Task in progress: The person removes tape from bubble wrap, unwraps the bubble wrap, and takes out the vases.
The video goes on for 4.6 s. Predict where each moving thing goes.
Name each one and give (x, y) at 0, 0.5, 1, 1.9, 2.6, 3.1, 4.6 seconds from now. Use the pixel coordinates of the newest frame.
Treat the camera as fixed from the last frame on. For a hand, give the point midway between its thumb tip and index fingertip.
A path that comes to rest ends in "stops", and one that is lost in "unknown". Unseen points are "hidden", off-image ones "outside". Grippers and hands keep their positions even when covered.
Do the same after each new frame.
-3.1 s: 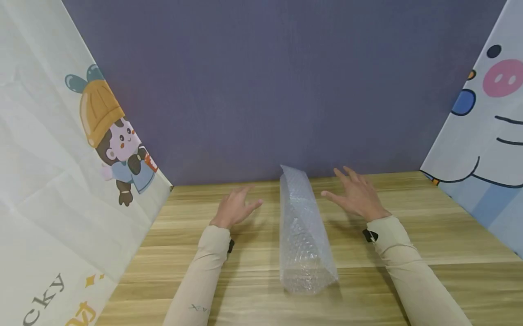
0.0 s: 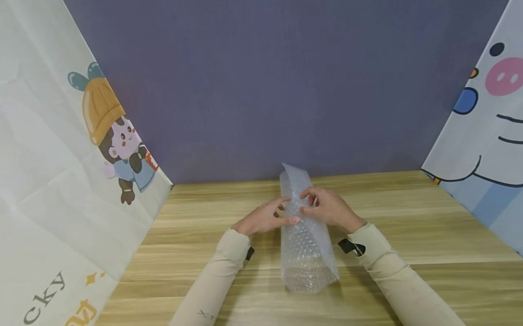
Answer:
clear bubble wrap sheet: (306, 232) (305, 232) (306, 232) (307, 229) (308, 228) (308, 228) (315, 220)
right hand: (303, 206) (308, 207) (311, 205) (315, 200) (319, 198) (320, 195) (344, 190)

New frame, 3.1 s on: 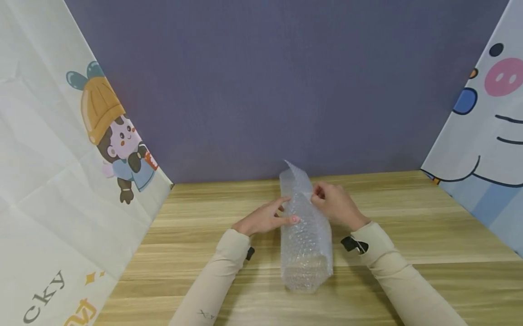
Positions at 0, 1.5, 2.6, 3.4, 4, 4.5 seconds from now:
clear bubble wrap sheet: (306, 231) (313, 222) (317, 219) (314, 226) (322, 227) (325, 229)
right hand: (318, 197) (343, 192) (352, 191) (355, 201) (364, 203) (358, 199)

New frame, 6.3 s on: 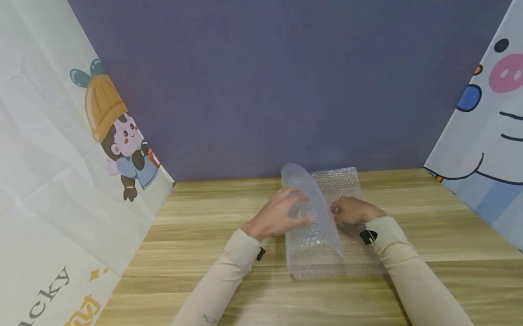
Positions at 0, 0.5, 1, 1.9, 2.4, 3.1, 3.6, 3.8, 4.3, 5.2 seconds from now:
left hand: (314, 211) (324, 225) (326, 233) (324, 230) (323, 226) (321, 222) (317, 218) (315, 215) (314, 208) (312, 195)

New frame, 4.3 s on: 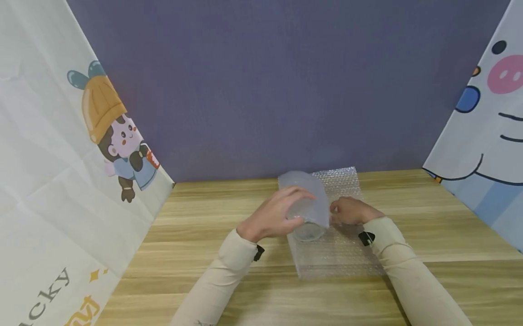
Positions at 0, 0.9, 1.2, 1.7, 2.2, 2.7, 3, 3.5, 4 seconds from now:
left hand: (311, 209) (309, 196) (306, 190) (301, 185) (299, 179) (296, 178) (293, 183) (291, 189) (282, 186)

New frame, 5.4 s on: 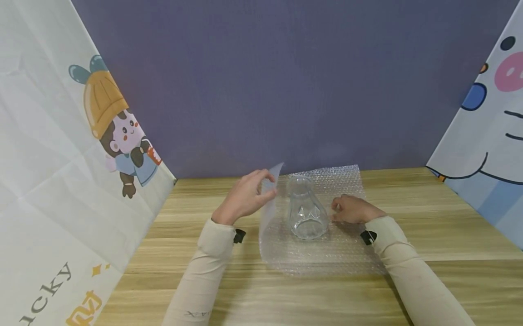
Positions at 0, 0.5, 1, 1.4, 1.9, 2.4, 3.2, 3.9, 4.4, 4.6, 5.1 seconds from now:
clear bubble wrap sheet: (315, 224) (311, 224) (308, 225) (307, 225) (306, 224) (304, 224) (302, 224) (301, 224) stops
left hand: (278, 187) (273, 193) (267, 197) (264, 200) (262, 204) (259, 206) (253, 206) (248, 208) (247, 208) (246, 209) (239, 209)

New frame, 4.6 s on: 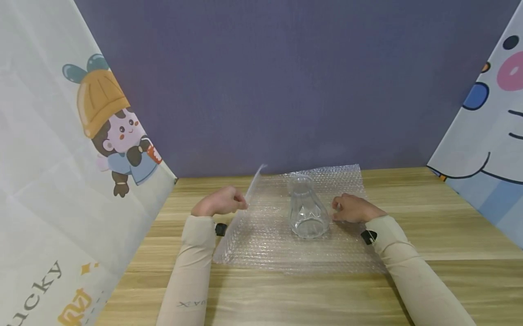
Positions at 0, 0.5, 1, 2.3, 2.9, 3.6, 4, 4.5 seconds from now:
left hand: (248, 208) (241, 209) (235, 208) (238, 204) (268, 209) (277, 218) stops

